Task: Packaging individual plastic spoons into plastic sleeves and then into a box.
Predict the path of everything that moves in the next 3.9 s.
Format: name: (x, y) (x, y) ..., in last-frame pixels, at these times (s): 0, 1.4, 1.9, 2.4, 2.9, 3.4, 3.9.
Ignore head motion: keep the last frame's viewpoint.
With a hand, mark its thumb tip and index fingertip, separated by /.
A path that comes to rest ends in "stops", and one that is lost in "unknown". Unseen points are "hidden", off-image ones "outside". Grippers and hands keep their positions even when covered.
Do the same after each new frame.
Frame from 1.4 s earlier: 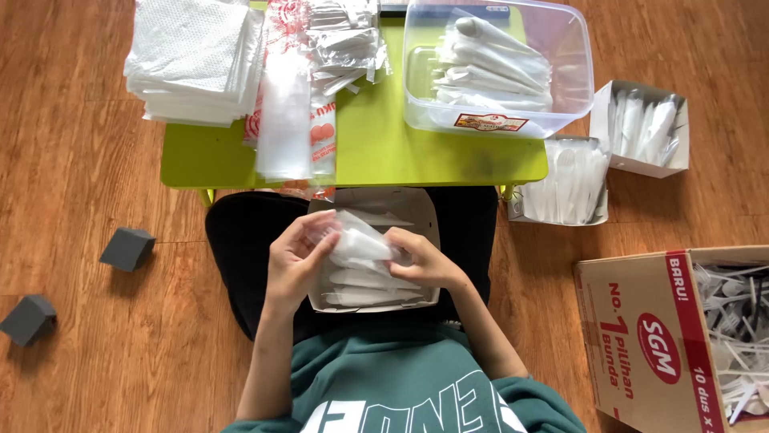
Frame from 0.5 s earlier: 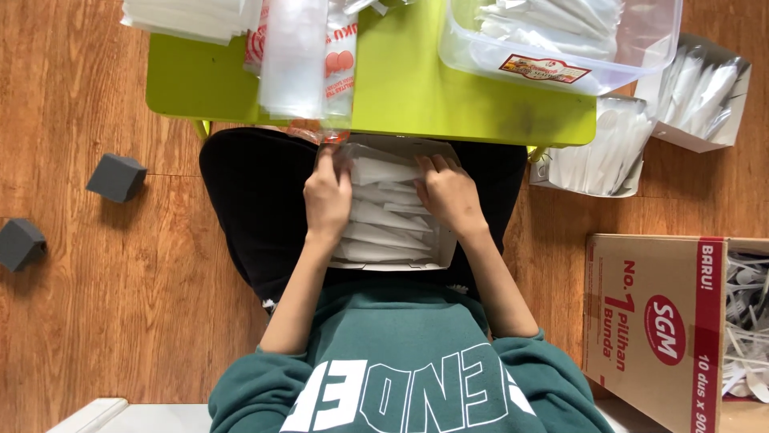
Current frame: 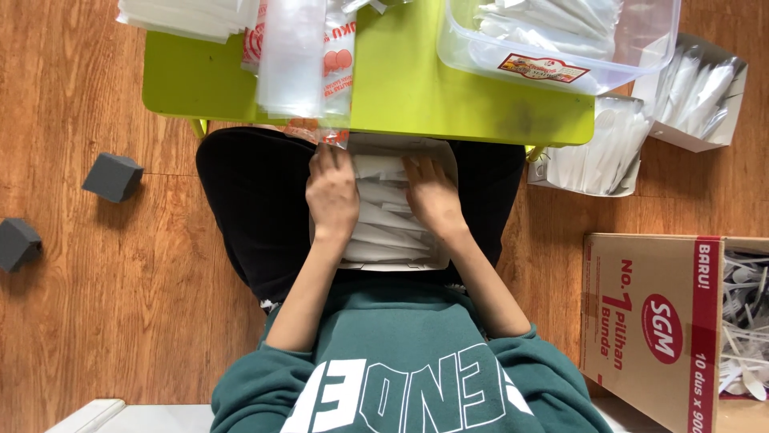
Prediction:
napkin-wrapped cutlery in clear sleeve: outside outside outside outside outside (420, 17) (342, 142)
left hand: (343, 174)/(335, 147) (317, 189)/(298, 157) (501, 31)/(508, 14) outside outside (431, 17)/(449, 5) (327, 133)/(316, 88)
right hand: (407, 193)/(406, 158) (405, 205)/(408, 189) (574, 5)/(582, 8) outside outside (418, 91)/(431, 67) (378, 23)/(365, 5)

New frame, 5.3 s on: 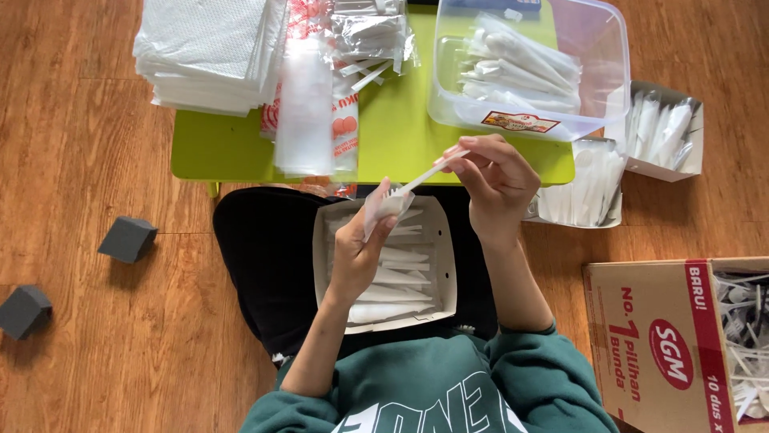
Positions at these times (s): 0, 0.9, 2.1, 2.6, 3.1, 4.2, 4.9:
napkin-wrapped cutlery in clear sleeve: (384, 212) (395, 230) (373, 250) (372, 227) (373, 212) hidden hidden
left hand: (391, 219)/(384, 182) (406, 223)/(414, 200) (340, 243)/(334, 235) (346, 228)/(337, 216) (344, 244)/(328, 211) (443, 189)/(449, 164) (531, 106)/(507, 89)
right hand: (450, 158)/(462, 140) (393, 221)/(396, 235) (415, 256)/(405, 243) (407, 236)/(408, 219) (402, 243)/(405, 217) (470, 177)/(480, 186) (503, 78)/(510, 59)

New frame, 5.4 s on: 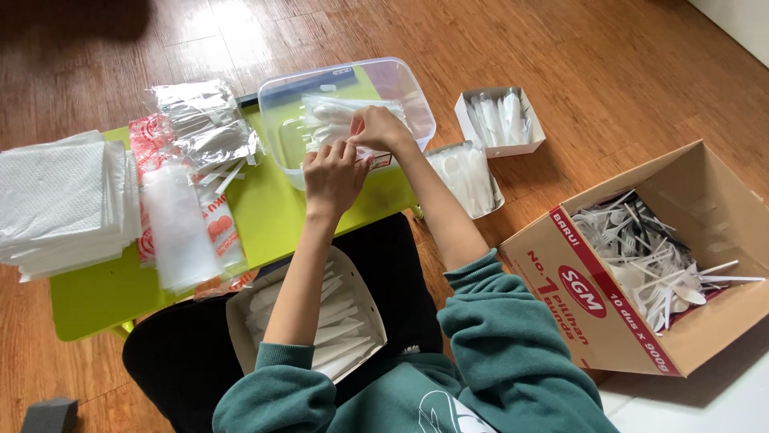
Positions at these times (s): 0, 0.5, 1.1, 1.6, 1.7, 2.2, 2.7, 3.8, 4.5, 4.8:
napkin-wrapped cutlery in clear sleeve: (344, 113) (344, 113) (344, 113) (349, 118) (351, 117) (319, 146) (286, 276) (261, 299) (292, 289) (297, 290)
paper-wrapped toothpick: hidden hidden hidden hidden hidden hidden hidden (224, 206) (283, 244) (277, 253)
left hand: (372, 159)/(351, 155) (371, 158)/(352, 153) (355, 137)/(329, 124) (344, 137)/(308, 115) (338, 132)/(289, 108) (301, 147)/(291, 124) (264, 262)/(257, 252) (269, 284)/(241, 268) (317, 284)/(285, 264) (322, 287)/(293, 267)
right hand: (351, 143)/(352, 136) (348, 144)/(353, 141) (349, 139)/(343, 131) (354, 116)/(355, 111) (354, 109)/(356, 104) (309, 126)/(311, 121) (275, 247)/(272, 240) (219, 208)/(213, 199) (286, 236)/(278, 233) (277, 253)/(267, 248)

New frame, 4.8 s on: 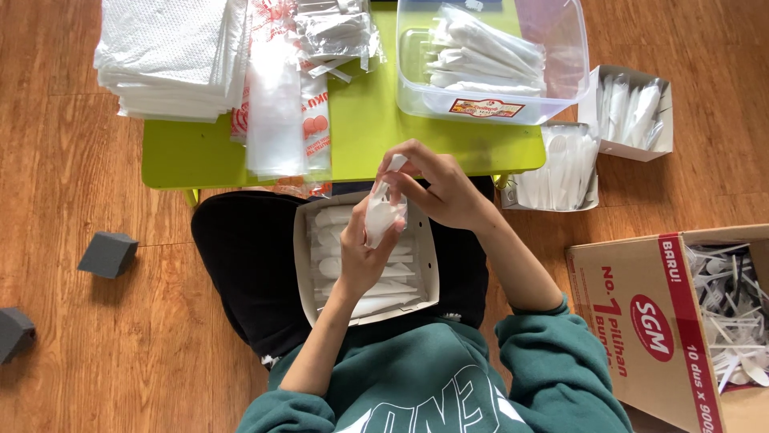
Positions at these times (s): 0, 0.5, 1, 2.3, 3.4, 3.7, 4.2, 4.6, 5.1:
napkin-wrapped cutlery in clear sleeve: (382, 219) (378, 219) (383, 223) (390, 228) (379, 222) (369, 219) (364, 222) (359, 221) (355, 247)
left hand: (401, 225)/(380, 194) (389, 216)/(386, 200) (394, 217)/(385, 194) (418, 247)/(392, 205) (390, 217)/(371, 205) (391, 219)/(367, 199) (385, 224)/(362, 202) (384, 210)/(358, 201) (330, 251)/(318, 236)
right hand: (389, 177)/(380, 167) (375, 179)/(368, 173) (388, 161)/(371, 134) (368, 166)/(366, 162) (364, 207)/(387, 194) (387, 218)/(386, 208) (376, 209)/(373, 205) (382, 241)/(381, 225) (386, 236)/(380, 234)

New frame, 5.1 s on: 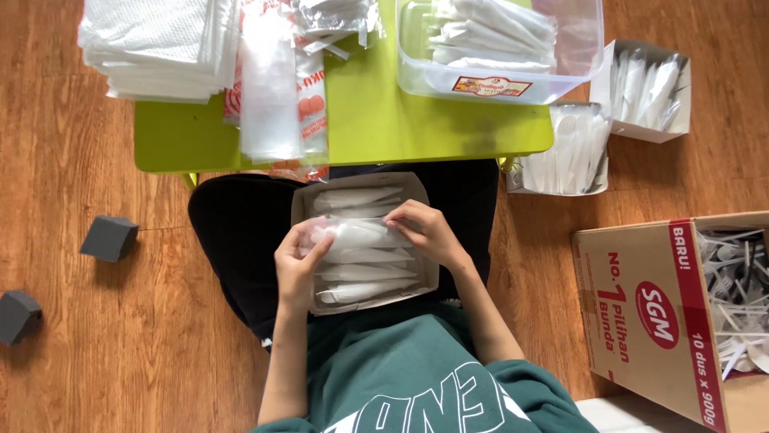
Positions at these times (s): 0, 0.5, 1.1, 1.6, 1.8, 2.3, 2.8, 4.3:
napkin-wrapped cutlery in clear sleeve: (358, 233) (354, 225) (354, 209) (359, 197) (355, 196) (355, 198) (375, 195) (375, 195)
left hand: (333, 237)/(321, 221) (326, 224)/(317, 215) (323, 207)/(302, 193) (350, 206)/(339, 190) (346, 205)/(321, 198) (331, 200)/(319, 190) (357, 183)/(354, 184) (459, 65)/(454, 62)
right hand: (390, 222)/(384, 220) (384, 203)/(388, 201) (378, 191)/(378, 180) (370, 211)/(369, 188) (372, 212)/(369, 186) (388, 213)/(379, 185) (378, 180)/(392, 187) (482, 43)/(477, 25)

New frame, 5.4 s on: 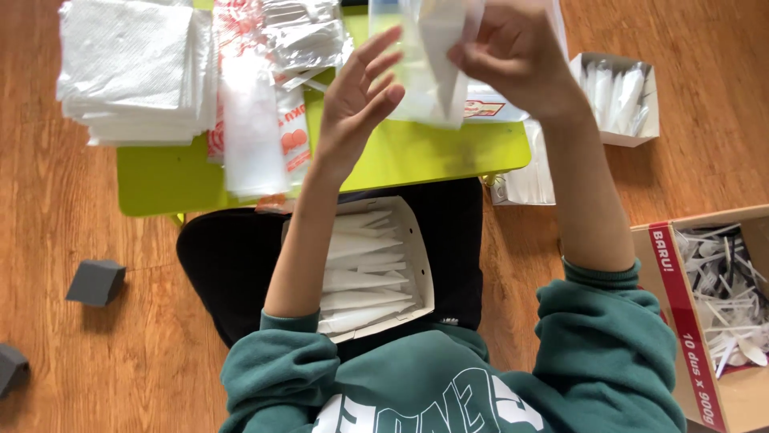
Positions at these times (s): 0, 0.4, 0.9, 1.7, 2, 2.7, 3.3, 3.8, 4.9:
napkin-wrapped cutlery in clear sleeve: (441, 51) (355, 163) (292, 233) (318, 235) (340, 238) (354, 242) (352, 243) (343, 239) (337, 239)
paper-wrapped toothpick: hidden hidden (312, 91) (328, 150) (364, 188) (360, 199) (353, 209) (359, 210) (350, 218)
left hand: (399, 89)/(393, 33) (336, 152)/(354, 163) (261, 227)/(268, 203) (299, 226)/(299, 204) (326, 231)/(329, 210) (350, 235)/(352, 219) (347, 234)/(352, 221) (340, 233)/(346, 224) (339, 238)/(337, 224)
right hand: (448, 52)/(442, 45) (354, 164)/(357, 168) (317, 118)/(303, 96) (332, 148)/(337, 142) (366, 186)/(366, 186) (356, 196)/(357, 188) (359, 197)/(364, 190) (369, 196)/(373, 191) (340, 217)/(350, 209)

